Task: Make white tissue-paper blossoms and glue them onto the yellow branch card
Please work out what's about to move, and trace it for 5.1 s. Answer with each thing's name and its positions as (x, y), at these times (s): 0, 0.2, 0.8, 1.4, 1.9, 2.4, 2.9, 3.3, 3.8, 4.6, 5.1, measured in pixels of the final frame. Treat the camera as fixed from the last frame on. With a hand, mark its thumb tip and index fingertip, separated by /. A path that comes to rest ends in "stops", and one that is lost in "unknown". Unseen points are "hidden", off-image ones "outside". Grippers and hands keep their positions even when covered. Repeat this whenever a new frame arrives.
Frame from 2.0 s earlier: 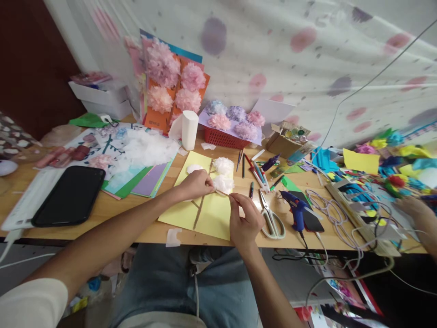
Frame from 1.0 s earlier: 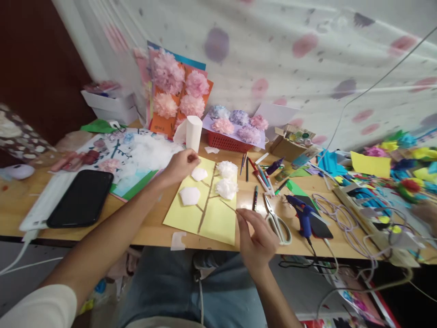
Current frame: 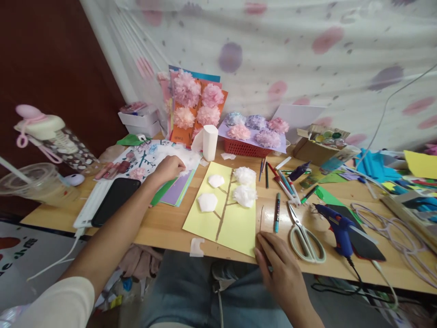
white tissue-paper petal: hidden hidden hidden hidden (207, 162) (248, 207) (250, 210) (250, 212) (252, 213) (251, 208) (249, 208)
left hand: (184, 171)/(183, 175) (181, 167)/(179, 172) (180, 169)/(180, 170) (174, 160)/(176, 160) (208, 158)/(205, 156) (254, 199)/(254, 200) (257, 210)/(254, 211) (254, 211)/(250, 207) (256, 211)/(251, 207) (255, 210)/(250, 206) (254, 205)/(253, 205)
right hand: (258, 250)/(255, 236) (258, 250)/(254, 237) (259, 249)/(253, 237) (259, 249)/(253, 238) (268, 243)/(262, 234) (255, 203)/(254, 204) (258, 208)/(257, 211) (261, 217)/(254, 216) (261, 218)/(253, 217) (254, 214)/(252, 210) (262, 215)/(260, 206)

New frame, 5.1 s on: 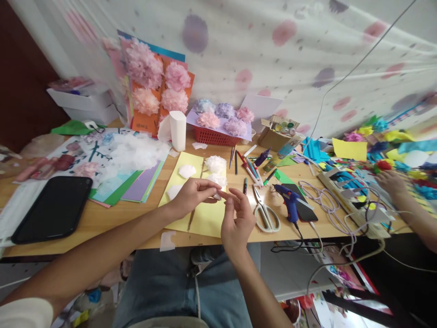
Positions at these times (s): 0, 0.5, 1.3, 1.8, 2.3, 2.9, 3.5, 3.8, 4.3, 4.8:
thin wooden stick: (230, 221) (230, 221) (230, 221) (230, 221) (230, 221) (230, 221) (236, 219) (255, 214) (222, 198) (219, 195)
white tissue-paper petal: (218, 194) (220, 201) (225, 207) (225, 209) (210, 188) (210, 184) (212, 187) (212, 187) (208, 190) (207, 188)
left hand: (222, 190)/(222, 191) (225, 202)/(224, 191) (227, 211)/(223, 214) (226, 209)/(223, 211) (207, 189)/(207, 190) (210, 184)/(208, 185) (213, 187)/(209, 188) (212, 188)/(209, 188) (208, 190)/(208, 191) (207, 188)/(207, 190)
right hand: (229, 199)/(228, 191) (227, 201)/(228, 196) (221, 207)/(223, 203) (225, 205)/(224, 206) (242, 220)/(235, 215) (253, 210)/(239, 208) (243, 251)/(229, 240) (261, 232)/(259, 229) (234, 203)/(231, 202) (231, 200)/(227, 200)

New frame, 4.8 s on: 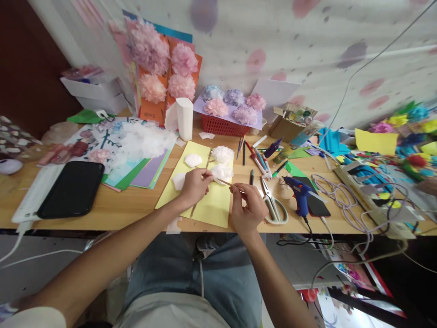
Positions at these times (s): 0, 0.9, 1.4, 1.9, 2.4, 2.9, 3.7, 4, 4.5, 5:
thin wooden stick: (225, 182) (223, 180) (223, 175) (231, 174) (235, 196) stops
notched white paper scrap: (173, 226) (173, 226) (173, 226) (173, 226) (147, 259) hidden hidden hidden hidden hidden
left hand: (213, 178)/(213, 179) (208, 186)/(211, 185) (214, 211)/(214, 211) (217, 216)/(218, 209) (155, 155)/(158, 153) (146, 144)/(151, 144) (135, 145)/(136, 141) (145, 153)/(143, 154) (135, 150)/(129, 148) unknown
right hand: (237, 189)/(233, 189) (235, 184)/(232, 184) (235, 176)/(229, 178) (248, 177)/(245, 179) (240, 217)/(232, 210) (236, 218)/(232, 208) stops

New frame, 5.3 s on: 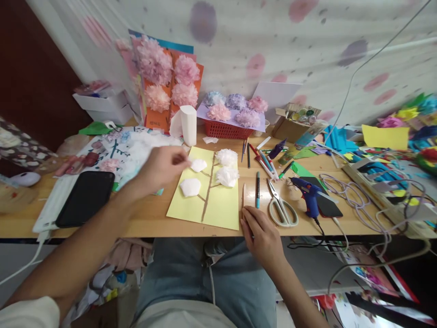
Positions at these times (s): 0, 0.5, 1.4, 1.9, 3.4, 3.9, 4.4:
white tissue-paper petal: (190, 163) (227, 198) (228, 203) (230, 202) (230, 205) (232, 202) (228, 204)
left hand: (187, 163)/(184, 164) (236, 204)/(228, 203) (233, 202)/(230, 200) (235, 202)/(231, 201) (237, 202)/(233, 202) (237, 202)/(232, 198) (234, 206)/(230, 206)
right hand: (244, 221)/(238, 210) (244, 209)/(240, 202) (234, 203)/(231, 203) (237, 205)/(232, 201) (240, 204)/(240, 202) (234, 198)/(233, 203) (229, 200)/(228, 200)

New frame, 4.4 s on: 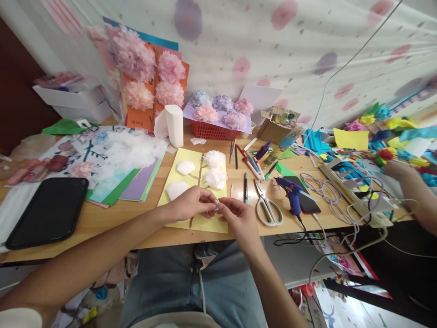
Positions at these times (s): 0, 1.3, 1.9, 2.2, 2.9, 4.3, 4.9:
thin wooden stick: (231, 192) (231, 216) (218, 194) (219, 192) (219, 191) (206, 182) (222, 188)
white tissue-paper petal: (217, 207) (207, 183) stops
left hand: (223, 209)/(218, 209) (204, 184)/(204, 186) (206, 184)/(206, 187) (206, 184)/(206, 188) (204, 185)/(205, 187) (205, 192)/(203, 183) (204, 192)/(203, 182)
right hand: (218, 203)/(217, 203) (241, 243)/(229, 235) (229, 206)/(223, 202) (229, 201)/(223, 198) (230, 198)/(224, 197) (222, 176)/(217, 183) (239, 191)/(233, 190)

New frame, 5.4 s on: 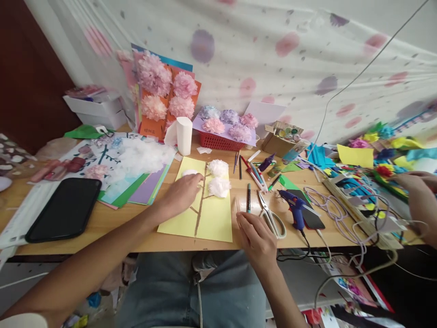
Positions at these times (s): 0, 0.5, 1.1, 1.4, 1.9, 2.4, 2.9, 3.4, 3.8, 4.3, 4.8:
white tissue-paper petal: hidden hidden (155, 162) (154, 157) (228, 207) (228, 204) (226, 207) (228, 208) (225, 214) (226, 220) (229, 210)
left hand: (198, 187)/(203, 184) (151, 158)/(152, 163) (154, 159)/(154, 160) (154, 149)/(154, 152) (239, 203)/(231, 205) (233, 203)/(230, 206) (230, 201)/(227, 207) (232, 206)/(228, 207) (234, 210)/(228, 214) (237, 215)/(231, 217) (232, 211)/(227, 208)
right hand: (243, 223)/(234, 215) (238, 224)/(229, 218) (240, 224)/(230, 220) (249, 223)/(239, 217) (231, 205)/(227, 205) (234, 207)/(230, 205) (234, 212)/(226, 209) (236, 208)/(232, 205) (224, 215)/(228, 221) (225, 214)/(226, 220) (230, 210)/(229, 208)

